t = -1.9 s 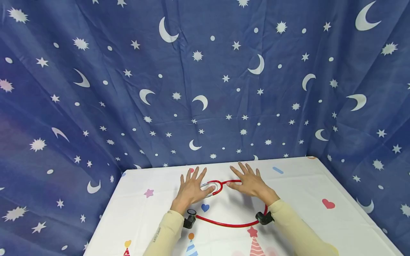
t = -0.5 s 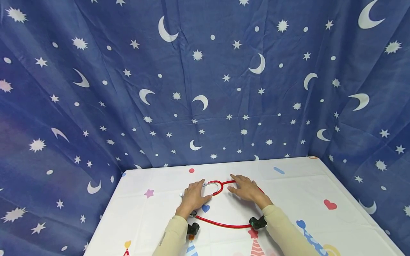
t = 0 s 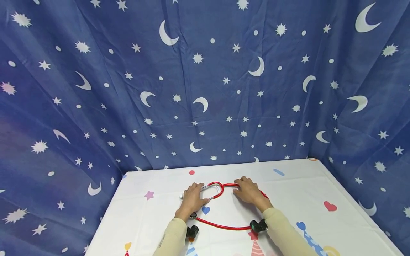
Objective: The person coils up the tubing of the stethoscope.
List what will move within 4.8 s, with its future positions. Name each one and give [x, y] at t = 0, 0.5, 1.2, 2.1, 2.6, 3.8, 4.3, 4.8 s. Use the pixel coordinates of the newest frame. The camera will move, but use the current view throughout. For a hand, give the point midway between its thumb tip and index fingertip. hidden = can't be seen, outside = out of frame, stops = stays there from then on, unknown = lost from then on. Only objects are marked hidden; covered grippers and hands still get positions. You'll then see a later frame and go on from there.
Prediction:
red stethoscope: [223, 186] [224, 183] [225, 177] [221, 179] [227, 184] [242, 188] [241, 189] [236, 181]
left hand: [206, 192] [206, 193] [207, 189] [200, 192] [206, 195] [221, 200] [220, 198] [216, 192]
right hand: [233, 187] [234, 181] [236, 178] [248, 180] [251, 171] [230, 173] [224, 186] [222, 187]

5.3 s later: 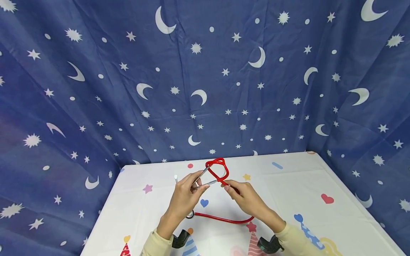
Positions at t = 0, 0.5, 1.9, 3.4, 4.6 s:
red stethoscope: [221, 164] [222, 164] [205, 156] [238, 187] [231, 180]
left hand: [206, 179] [206, 178] [192, 172] [218, 197] [214, 191]
right hand: [222, 188] [220, 194] [234, 191] [232, 173] [226, 182]

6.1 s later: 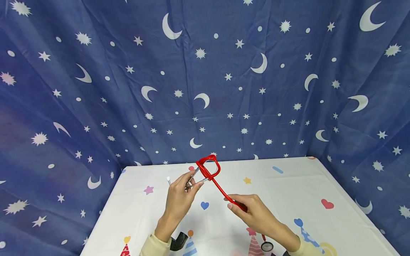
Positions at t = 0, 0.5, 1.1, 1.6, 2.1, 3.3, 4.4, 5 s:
red stethoscope: [209, 166] [203, 164] [217, 176] [229, 188] [232, 192] [211, 169] [215, 174] [220, 179]
left hand: [199, 177] [195, 175] [206, 184] [217, 193] [221, 197] [205, 177] [206, 181] [211, 185]
right hand: [225, 203] [224, 210] [230, 203] [231, 181] [227, 174] [226, 192] [224, 204] [228, 197]

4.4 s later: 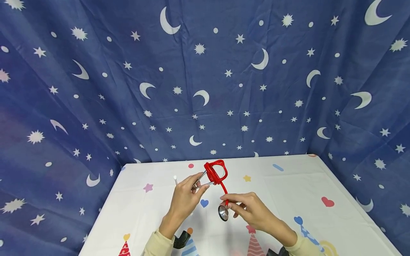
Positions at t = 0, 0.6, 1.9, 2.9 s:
red stethoscope: [215, 173] [220, 177] [224, 181] [222, 187]
left hand: [206, 180] [211, 183] [214, 187] [213, 191]
right hand: [223, 203] [228, 196] [233, 186] [230, 188]

